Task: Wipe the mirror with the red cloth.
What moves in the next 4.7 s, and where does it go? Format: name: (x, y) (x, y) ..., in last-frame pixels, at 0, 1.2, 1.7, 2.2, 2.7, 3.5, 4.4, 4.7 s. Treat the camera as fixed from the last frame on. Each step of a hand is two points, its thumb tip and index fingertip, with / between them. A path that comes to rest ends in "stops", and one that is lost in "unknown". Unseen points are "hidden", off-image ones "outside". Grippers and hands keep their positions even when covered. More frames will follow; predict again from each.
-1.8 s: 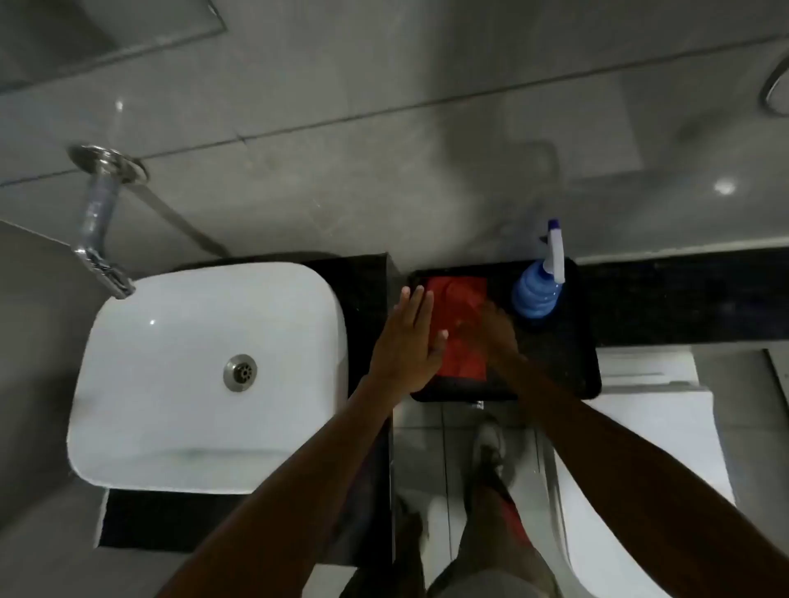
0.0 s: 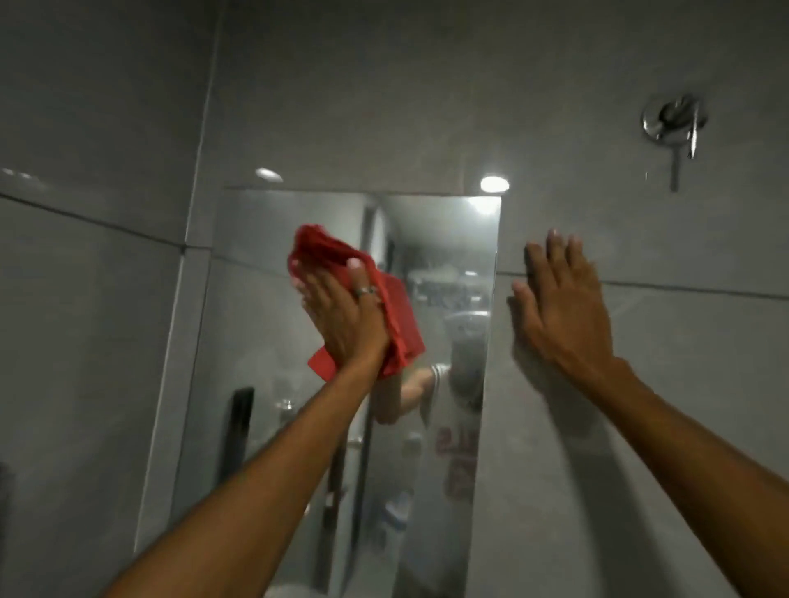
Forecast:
red cloth: (357, 302) (435, 268) (459, 282) (447, 363) (459, 315) (435, 547) (270, 246) (261, 264)
left hand: (354, 270)/(307, 267) (475, 282)/(475, 223) (504, 274)/(481, 221) (496, 352)/(466, 300) (497, 304)/(466, 262) (474, 553)/(459, 490) (294, 222)/(274, 185) (275, 236)/(230, 222)
right hand: (524, 283)/(542, 241) (532, 293)/(545, 255) (532, 295)/(547, 254) (530, 294)/(548, 255) (522, 325)/(542, 283) (515, 460)/(521, 409) (371, 262)/(379, 215) (370, 266)/(379, 221)

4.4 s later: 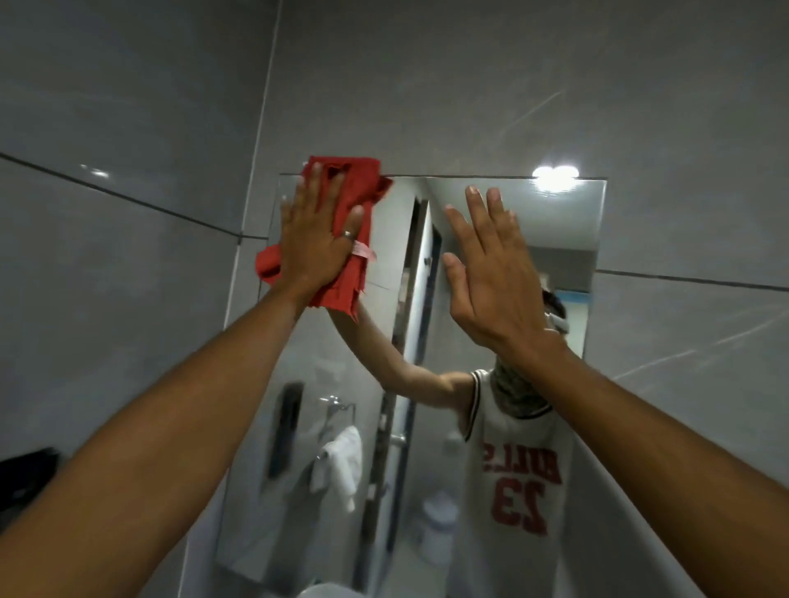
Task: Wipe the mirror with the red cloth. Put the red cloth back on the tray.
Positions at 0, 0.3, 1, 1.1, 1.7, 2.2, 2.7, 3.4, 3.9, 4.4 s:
red cloth: (330, 234) (320, 254) (282, 421) (316, 469) outside (442, 498) (471, 329) (535, 440) outside outside
left hand: (357, 208)/(336, 168) (335, 224)/(289, 209) (300, 391)/(256, 371) (338, 459)/(315, 411) (416, 579)/(370, 543) (472, 497)/(454, 439) (511, 308)/(462, 258) (581, 435)/(548, 375) outside outside
right hand: (447, 254)/(457, 199) (445, 258)/(457, 206) (431, 379)/(439, 323) (429, 398)/(435, 341) (525, 525)/(518, 458) (629, 506)/(620, 438) (642, 386)/(643, 328) (637, 403)/(644, 355) outside outside

